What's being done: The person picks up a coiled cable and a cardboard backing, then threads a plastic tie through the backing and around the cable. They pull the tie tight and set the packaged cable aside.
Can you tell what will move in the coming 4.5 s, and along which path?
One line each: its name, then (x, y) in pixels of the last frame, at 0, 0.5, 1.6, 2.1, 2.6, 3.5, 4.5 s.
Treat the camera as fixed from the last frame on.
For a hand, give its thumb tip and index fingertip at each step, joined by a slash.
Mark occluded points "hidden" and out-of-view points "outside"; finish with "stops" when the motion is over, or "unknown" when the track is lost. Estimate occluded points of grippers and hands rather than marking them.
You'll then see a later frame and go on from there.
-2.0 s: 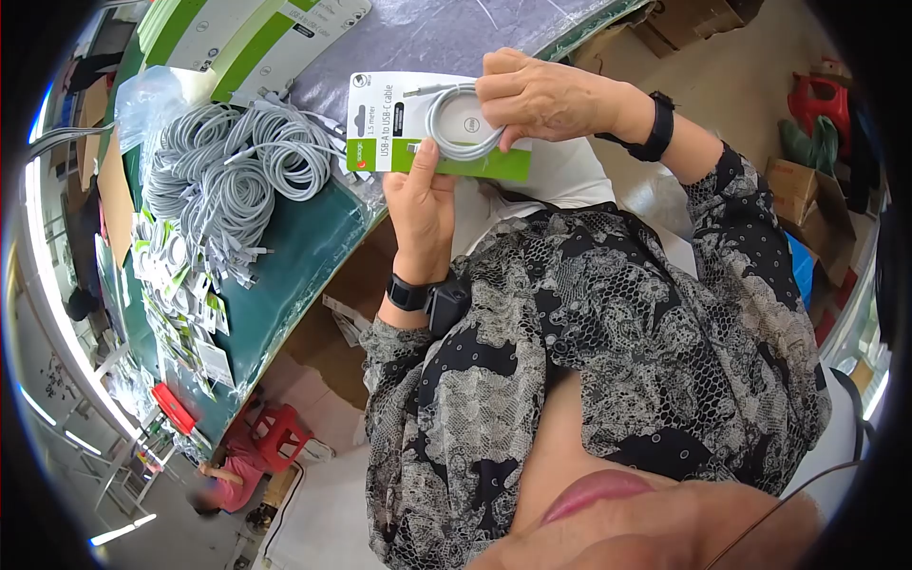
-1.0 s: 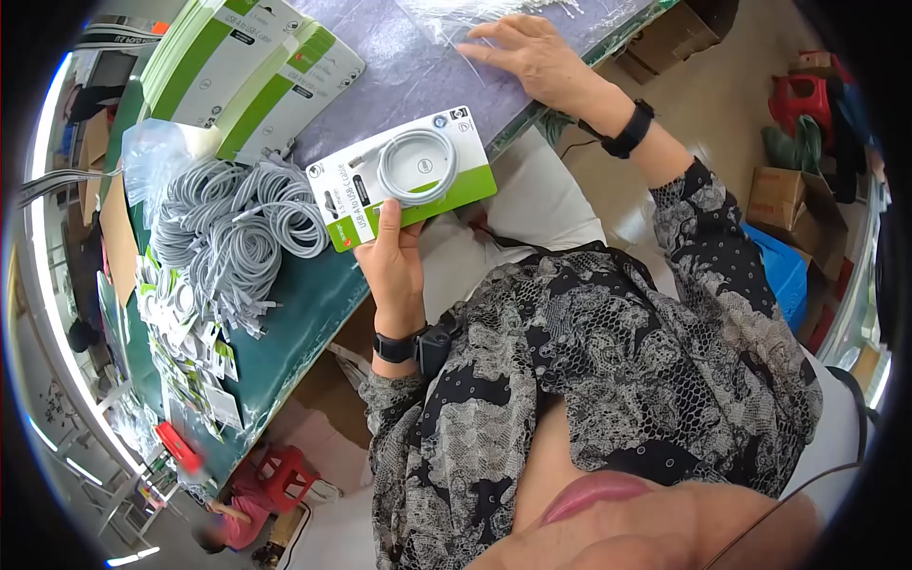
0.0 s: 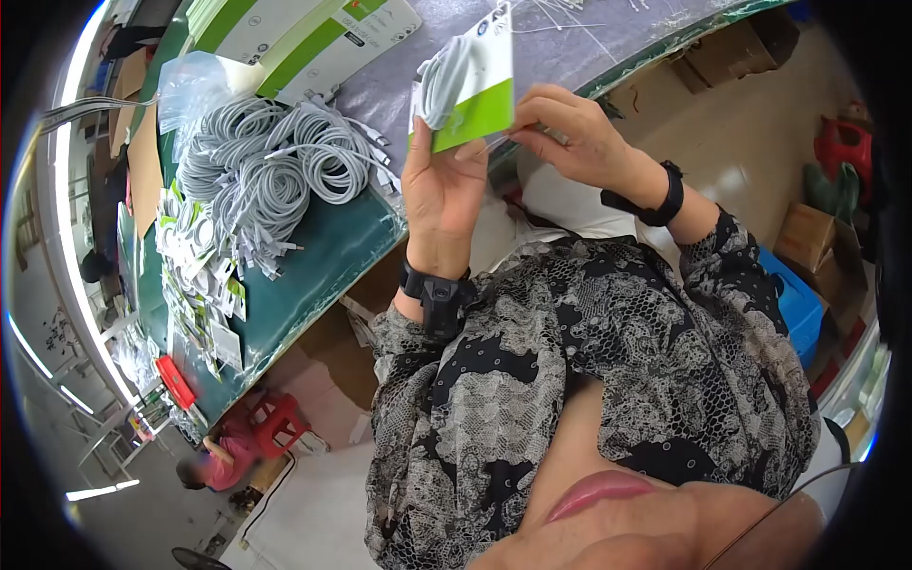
white and green cardboard backing: (467, 83) (386, 82) (484, 95) (485, 100) (463, 106) (522, 142) (556, 173)
coiled grey USB cable: (443, 83) (355, 83) (494, 94) (492, 98) (493, 101) (549, 140) hidden
white plastic zip tie: (510, 133) (440, 133) (491, 157) (479, 159) (504, 166) (474, 93) (490, 128)
left hand: (417, 117)/(430, 110) (398, 130)/(403, 145) (450, 136)/(470, 117) (453, 139)/(482, 124) (457, 156)/(462, 130) (517, 167)/(492, 140) (512, 174)/(503, 153)
right hand: (519, 142)/(518, 130) (478, 141)/(489, 134) (522, 126)/(512, 107) (524, 135)/(520, 112) (544, 175)/(531, 160) (522, 148)/(518, 150) (511, 125)/(466, 119)

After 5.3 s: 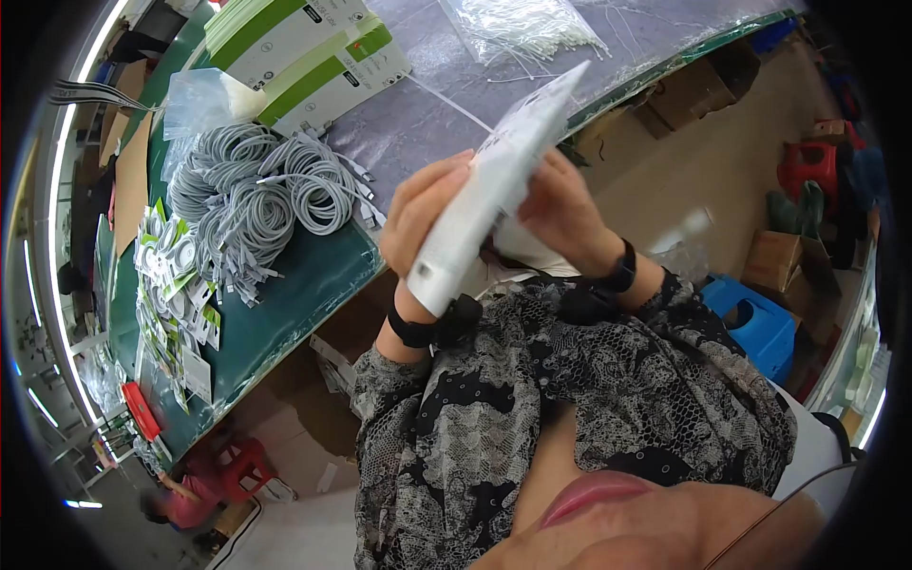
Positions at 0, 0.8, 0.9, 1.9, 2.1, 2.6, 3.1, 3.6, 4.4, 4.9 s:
white and green cardboard backing: (499, 182) (440, 150) (438, 149) (444, 149) (468, 133) (481, 145) (468, 139) (464, 141) (450, 145) (429, 102)
coiled grey USB cable: hidden (475, 138) (475, 138) (480, 138) (476, 134) (503, 141) (488, 131) (484, 132) (479, 143) (466, 128)
left hand: (476, 195)/(465, 169) (448, 191)/(436, 161) (449, 193)/(435, 163) (446, 192)/(445, 170) (446, 186)/(456, 163) (465, 189)/(478, 172) (464, 180)/(465, 161) (457, 178)/(455, 159) (442, 176)/(438, 169) (470, 180)/(448, 154)
right hand: (539, 160)/(521, 160) (512, 181)/(496, 160) (513, 181)/(495, 160) (528, 174)/(538, 164) (560, 138)/(564, 120) (514, 189)/(501, 176) (503, 176)/(495, 153) (500, 166)/(491, 154) (553, 110)/(531, 68) (486, 139)/(487, 115)

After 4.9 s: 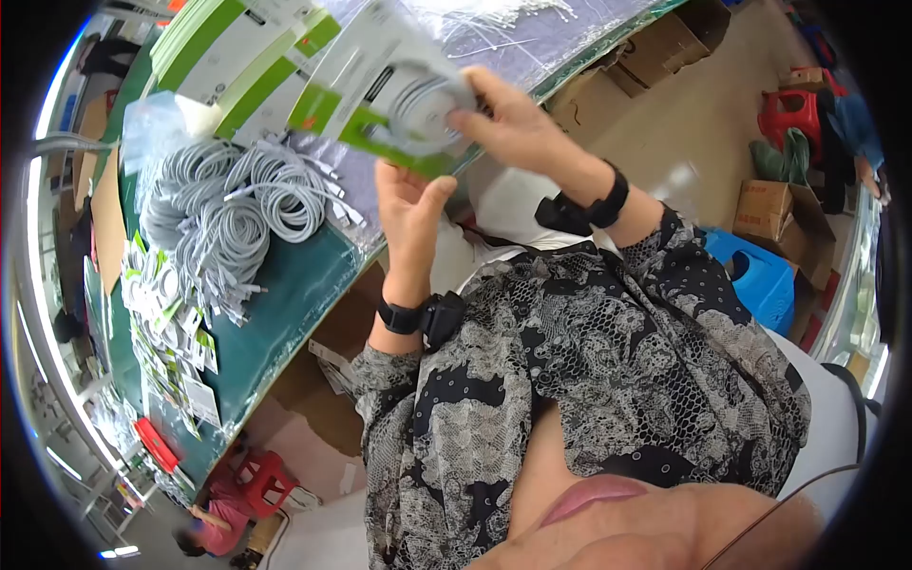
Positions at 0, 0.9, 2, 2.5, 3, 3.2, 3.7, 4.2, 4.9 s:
white and green cardboard backing: (385, 88) (409, 120) (376, 122) (398, 113) (378, 109) (389, 104) (537, 161) (588, 210) (591, 211)
coiled grey USB cable: (428, 110) (401, 120) hidden (386, 123) (407, 121) (426, 121) hidden hidden hidden
white plastic zip tie: hidden hidden (387, 96) (438, 87) (416, 127) (407, 145) (383, 194) (431, 256) (394, 228)
white plastic zip tie: hidden (458, 95) (413, 128) (410, 129) (463, 163) (463, 162) (429, 118) (464, 148) (454, 153)
left hand: (439, 164)/(412, 140) (402, 154)/(419, 142) (388, 162)/(396, 156) (384, 155)/(406, 139) (410, 153)/(402, 121) (426, 154)/(410, 121) (460, 167)/(443, 147) (476, 186)/(472, 172) (491, 200)/(469, 177)
right hand: (451, 119)/(449, 93) (491, 85)/(477, 86) (434, 151)/(428, 143) (431, 156)/(424, 145) (502, 135)/(484, 133) (486, 162)/(474, 158) (468, 145)/(463, 118) (487, 150)/(481, 126) (500, 165)/(491, 141)

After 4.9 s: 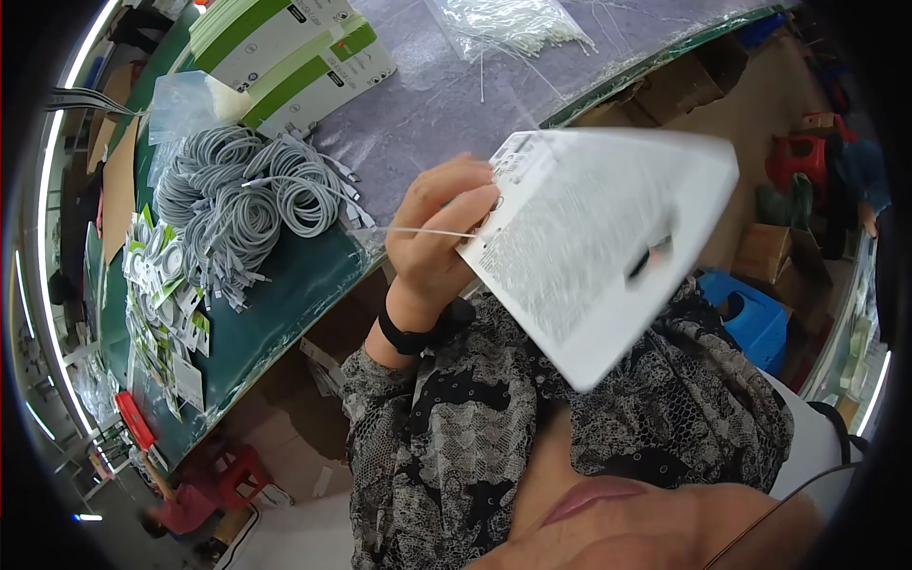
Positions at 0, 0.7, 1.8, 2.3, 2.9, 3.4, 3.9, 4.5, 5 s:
white and green cardboard backing: (598, 235) (400, 111) (459, 121) (556, 209) (432, 130) (429, 134) (427, 129) stops
coiled grey USB cable: hidden (435, 138) (468, 148) (464, 149) (459, 149) (449, 155) (444, 148) (430, 140) (438, 140)
white plastic zip tie: (416, 231) hidden (378, 170) (449, 278) (427, 217) (410, 170) (404, 162) (402, 156) (400, 150)
white plastic zip tie: (477, 169) (467, 174) (473, 176) hidden hidden (481, 203) (464, 185) (436, 175) (448, 176)
left hand: (508, 216)/(493, 191) (443, 173)/(416, 149) (461, 184)/(438, 165) (474, 202)/(473, 193) (458, 196)/(435, 175) (450, 196)/(435, 163) (444, 188)/(429, 155) (436, 177)/(428, 155) (431, 168)/(424, 146)
right hand: (517, 185)/(512, 162) (488, 167)/(487, 153) (482, 167)/(476, 152) (492, 184)/(491, 160) (477, 185)/(475, 172) (481, 184)/(464, 126) (484, 184)/(467, 152) (469, 178)/(461, 159) (481, 170)/(475, 139)

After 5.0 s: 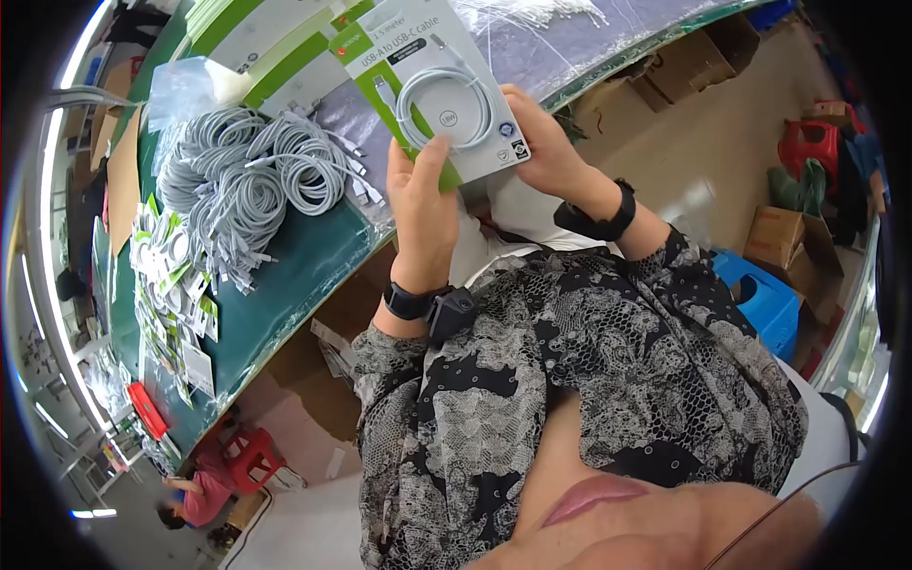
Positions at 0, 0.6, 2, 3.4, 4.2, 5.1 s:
white and green cardboard backing: (430, 94) (435, 104) (476, 111) (398, 132) (387, 142) (135, 285)
coiled grey USB cable: (443, 110) (447, 119) (474, 136) (393, 159) hidden (135, 288)
white plastic zip tie: (403, 121) (412, 134) (426, 127) (430, 133) (418, 133) hidden
white plastic zip tie: (455, 147) (460, 153) hidden (450, 178) (415, 190) hidden
left hand: (436, 138)/(429, 116) (436, 137)/(438, 122) (471, 156)/(456, 158) (389, 168)/(409, 172) (417, 162)/(422, 178) (143, 299)/(153, 257)
right hand: (489, 140)/(481, 108) (496, 107)/(481, 86) (463, 135)/(459, 128) (460, 112)/(437, 113) (422, 80)/(418, 88) (423, 124)/(426, 135)

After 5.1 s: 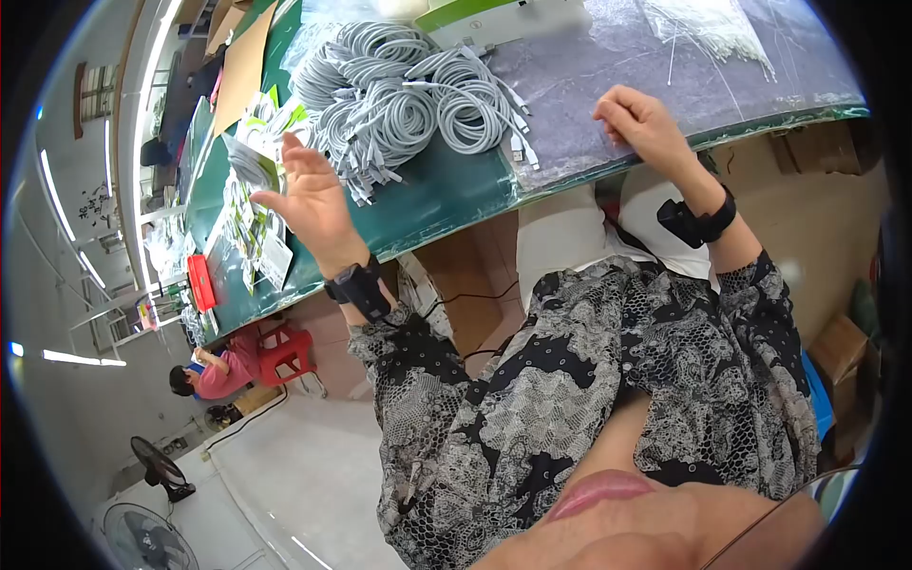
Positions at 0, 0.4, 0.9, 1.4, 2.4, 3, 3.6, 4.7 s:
white and green cardboard backing: (251, 164) (298, 190) stops
coiled grey USB cable: (249, 167) (297, 182) stops
coiled grey USB cable: (467, 100) (470, 99) (500, 81) (550, 87) (565, 96) (587, 119) (592, 105) (651, 40)
left hand: (255, 180)/(280, 143) (365, 139)/(384, 121) (573, 192)/(575, 154) (515, 106)/(543, 86) (539, 92)/(567, 101) (577, 110)/(580, 138) (521, 99)/(572, 96) (476, 18)/(447, 3)
right hand: (598, 110)/(595, 121) (473, 105)/(478, 87) (516, 77)/(523, 90) (572, 88)/(569, 95) (603, 93)/(581, 97) (607, 107)/(585, 112) (628, 96)/(598, 93) (674, 64)/(651, 53)

